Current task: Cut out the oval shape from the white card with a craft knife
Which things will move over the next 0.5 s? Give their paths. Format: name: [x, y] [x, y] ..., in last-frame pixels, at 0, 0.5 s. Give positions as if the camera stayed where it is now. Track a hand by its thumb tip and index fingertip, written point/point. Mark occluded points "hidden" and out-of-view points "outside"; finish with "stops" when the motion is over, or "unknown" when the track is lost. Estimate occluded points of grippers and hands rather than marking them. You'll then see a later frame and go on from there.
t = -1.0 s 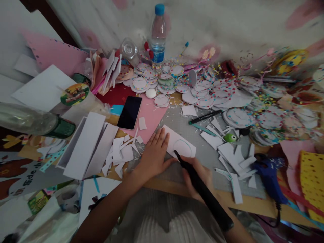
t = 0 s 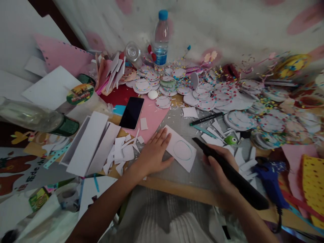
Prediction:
left hand: [172, 157]/[171, 135] [167, 133]/[175, 127]

